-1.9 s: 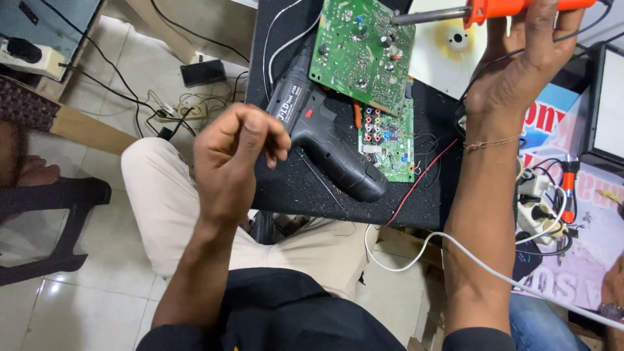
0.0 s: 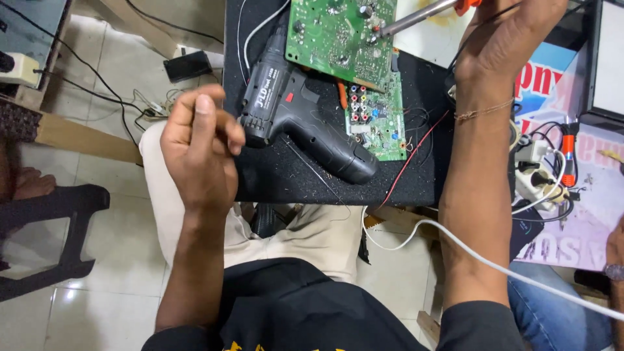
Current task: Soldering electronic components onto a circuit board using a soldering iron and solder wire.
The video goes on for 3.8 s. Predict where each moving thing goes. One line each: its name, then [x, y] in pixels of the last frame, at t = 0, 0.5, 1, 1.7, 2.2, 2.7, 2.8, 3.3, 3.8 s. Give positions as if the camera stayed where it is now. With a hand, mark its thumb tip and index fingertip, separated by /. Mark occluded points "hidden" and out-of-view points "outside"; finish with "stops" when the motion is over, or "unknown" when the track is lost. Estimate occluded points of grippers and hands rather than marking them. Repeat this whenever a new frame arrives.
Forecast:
left hand: [206, 102]/[223, 104] [204, 129]/[216, 139] [360, 114]/[359, 98] [358, 114]/[370, 116] [372, 65]/[364, 61] [389, 114]/[389, 103] [387, 101]/[386, 91] outside outside

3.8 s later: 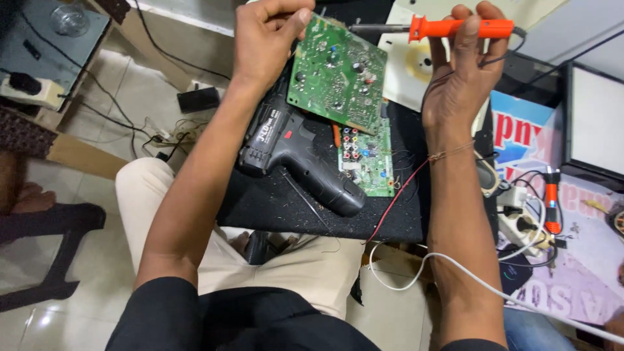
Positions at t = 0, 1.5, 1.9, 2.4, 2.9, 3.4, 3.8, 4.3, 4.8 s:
orange-handled soldering iron: [429, 28] [409, 29] [399, 33] [394, 34] stops
left hand: [311, 12]/[312, 3] [314, 26]/[314, 24] [314, 26]/[313, 21] [315, 27]/[314, 27] [316, 28]/[314, 29] [311, 26]/[310, 33] [314, 27]/[311, 35] [317, 31]/[312, 40] [319, 33]/[315, 38]
right hand: [473, 25]/[482, 12] [452, 24]/[459, 12] [439, 26]/[450, 10] [435, 26]/[446, 12] [434, 26]/[444, 10] stops

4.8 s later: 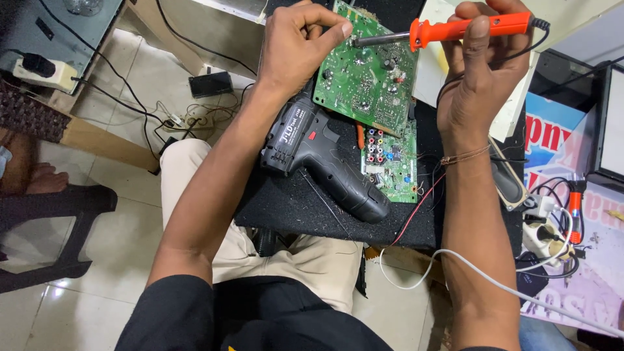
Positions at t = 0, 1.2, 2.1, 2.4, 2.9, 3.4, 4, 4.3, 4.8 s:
orange-handled soldering iron: [429, 32] [429, 25] [439, 22] [434, 23] [433, 23] [430, 28] [428, 25] [429, 25] [434, 22]
right hand: [481, 26]/[493, 6] [471, 21]/outside [484, 17]/outside [477, 20]/outside [473, 19]/outside [472, 21]/outside [470, 22]/outside [469, 21]/[512, 1] [479, 20]/[520, 2]

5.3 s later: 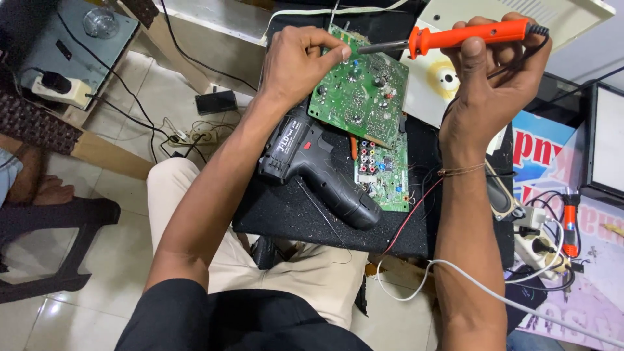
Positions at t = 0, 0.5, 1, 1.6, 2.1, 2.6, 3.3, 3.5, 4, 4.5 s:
orange-handled soldering iron: [429, 40] [434, 39] [439, 39] [437, 40] [438, 40] [433, 42] [456, 37] [467, 35] [468, 40] [482, 32]
left hand: [349, 50]/[344, 50] [349, 51]/[345, 54] [348, 52]/[345, 56] [347, 53]/[345, 54] [348, 52]/[346, 53] [344, 49]/[344, 52] [328, 32]/[330, 31] [326, 28]/[327, 32] [320, 25]/[322, 41] [321, 22]/[324, 40]
right hand: [473, 40]/[507, 27] [479, 39]/[513, 28] [485, 38]/[519, 27] [482, 40]/[518, 28] [484, 39]/[520, 29] [478, 40]/[514, 28] [504, 38]/[543, 30] [516, 39]/[554, 27] [516, 40]/[534, 35] [528, 43]/[544, 27]

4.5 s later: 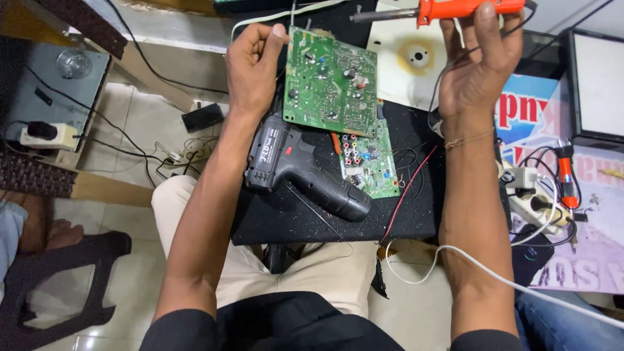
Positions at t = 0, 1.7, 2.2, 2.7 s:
left hand: [277, 31]/[285, 47] [230, 19]/[230, 24] [381, 155]/[376, 151] [352, 155]/[356, 151]

